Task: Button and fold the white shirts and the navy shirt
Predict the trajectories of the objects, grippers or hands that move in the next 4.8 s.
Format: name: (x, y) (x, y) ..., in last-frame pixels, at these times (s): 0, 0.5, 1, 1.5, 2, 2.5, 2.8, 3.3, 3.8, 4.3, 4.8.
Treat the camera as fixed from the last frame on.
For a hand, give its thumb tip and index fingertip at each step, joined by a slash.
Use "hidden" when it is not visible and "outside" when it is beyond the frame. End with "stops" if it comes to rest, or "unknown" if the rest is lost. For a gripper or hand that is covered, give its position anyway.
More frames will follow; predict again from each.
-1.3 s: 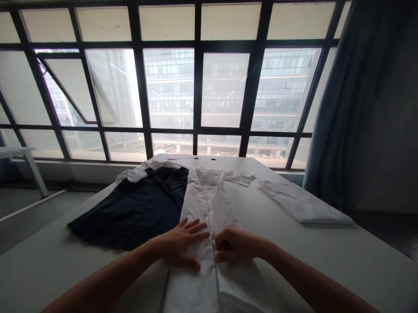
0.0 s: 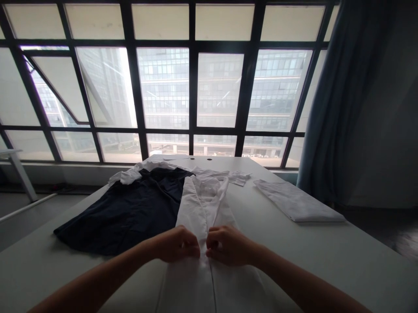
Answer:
white shirt: (206, 233) (207, 227) (213, 220) (215, 220) (214, 219) (212, 219) (209, 226) stops
left hand: (202, 253)/(202, 257) (228, 195)/(224, 187) (222, 179)/(220, 179) (227, 183)/(224, 182) (227, 177)/(223, 178) (229, 182)/(227, 178) (228, 203)/(227, 195) (227, 187)/(224, 183) (220, 189)/(219, 181) (201, 188)/(198, 183) (200, 195)/(198, 189)
right hand: (209, 256)/(210, 254) (206, 256)/(206, 253) (204, 257)/(206, 254) (200, 258)/(203, 252) (200, 257)/(203, 249) (202, 256)/(206, 248) (207, 252)/(207, 246) (210, 247)/(210, 240) (207, 245)/(211, 240) stops

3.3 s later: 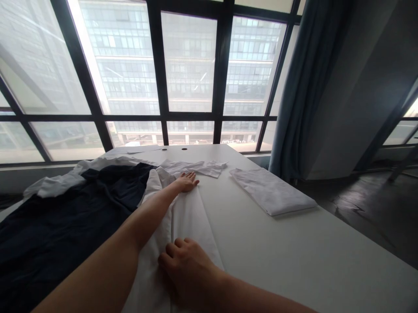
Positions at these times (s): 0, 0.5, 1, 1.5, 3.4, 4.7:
white shirt: (175, 231) (168, 234) (170, 233) (170, 236) (162, 251) (183, 208)
left hand: (199, 181)/(196, 176) (189, 186)/(189, 175) (167, 187)/(165, 180) (165, 196)/(163, 187) (126, 268)/(135, 264) (154, 184)/(153, 185)
right hand: (162, 283)/(164, 271) (153, 287)/(163, 272) (154, 285)/(161, 274) (153, 284)/(159, 275) (195, 267)/(206, 268) unknown

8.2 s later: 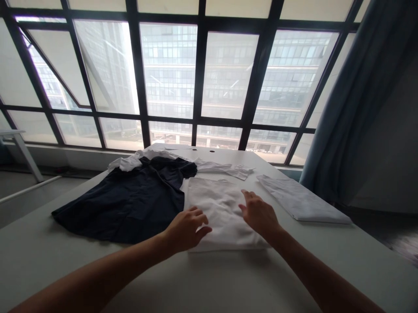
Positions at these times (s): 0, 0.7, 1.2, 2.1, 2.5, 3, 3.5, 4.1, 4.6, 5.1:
white shirt: (222, 214) (222, 213) (218, 213) (219, 212) (220, 214) (226, 216) (228, 213) (223, 217) (226, 215) (234, 229)
left hand: (210, 231)/(208, 228) (212, 227)/(207, 209) (209, 194)/(202, 185) (210, 193)/(207, 185) (217, 203)/(212, 193) (206, 213)/(208, 201) (226, 238)/(225, 214) (212, 238)/(218, 223) (199, 213)/(196, 202) (218, 253)/(210, 266)
right hand: (240, 208)/(240, 196) (237, 199)/(240, 192) (221, 213)/(221, 202) (218, 194)/(220, 185) (227, 190)/(232, 185) (242, 198)/(247, 191) (224, 209)/(221, 199) (239, 198)/(238, 190) (249, 217)/(262, 228) (244, 209)/(253, 213)

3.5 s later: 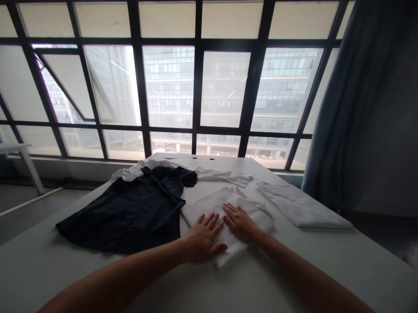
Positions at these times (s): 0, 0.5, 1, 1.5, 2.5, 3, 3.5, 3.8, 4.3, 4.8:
white shirt: (227, 221) (223, 224) (225, 222) (233, 236) (253, 220) (294, 184) (306, 205) stops
navy shirt: (134, 210) (134, 210) (134, 210) (134, 210) (134, 210) (134, 210) (134, 210) (134, 210) (132, 209) (145, 230)
left hand: (227, 246)/(225, 223) (213, 246)/(219, 232) (200, 222)/(197, 210) (219, 261)/(212, 276) (199, 221)/(201, 212) (199, 220)/(201, 212) (199, 220)/(200, 212) (199, 221)/(200, 213) (177, 206)/(176, 209) (205, 236)/(202, 240)
right hand: (224, 217)/(221, 208) (239, 205)/(238, 198) (249, 224)/(263, 236) (244, 216)/(254, 220) (265, 197)/(264, 193) (302, 159)/(313, 154) (280, 196)/(283, 197) (262, 204)/(265, 198) (245, 209)/(244, 206) (245, 209)/(242, 206)

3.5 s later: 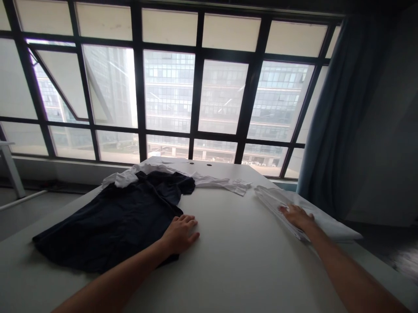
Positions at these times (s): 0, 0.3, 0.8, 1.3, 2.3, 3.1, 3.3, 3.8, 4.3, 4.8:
navy shirt: (121, 222) (121, 222) (125, 220) (140, 249) (205, 246) (209, 238) (207, 234) (207, 229) stops
left hand: (199, 232)/(199, 223) (198, 233)/(199, 224) (175, 216)/(173, 220) (207, 253)/(204, 258) (162, 234)/(167, 225) (183, 224)/(175, 225) (181, 221)/(176, 225) (183, 223)/(176, 223) (183, 220)/(176, 223) (183, 218)/(176, 223)
right hand: (281, 206)/(283, 206) (262, 214)/(265, 207) (246, 219)/(244, 216) (245, 220)/(243, 215) (251, 207)/(251, 210) (246, 210)/(244, 211) (246, 209)/(243, 208) (243, 204)/(239, 201) stops

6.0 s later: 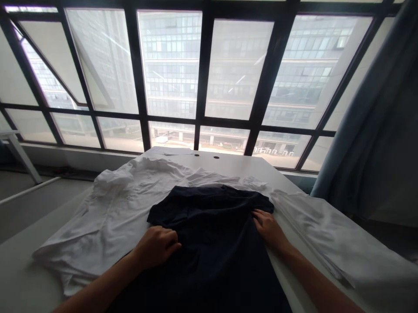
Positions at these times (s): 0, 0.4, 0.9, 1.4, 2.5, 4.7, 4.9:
navy shirt: (210, 248) (208, 251) (209, 276) (203, 283) (206, 275) outside outside
left hand: (179, 245)/(175, 247) (168, 269)/(177, 250) (163, 266)/(172, 260) (120, 269)/(139, 265) (125, 261)/(129, 261) (63, 281)/(109, 270) (142, 280)/(146, 268)
right hand: (253, 217)/(249, 212) (254, 221)/(249, 217) (251, 234)/(250, 227) (271, 274)/(256, 236) unknown

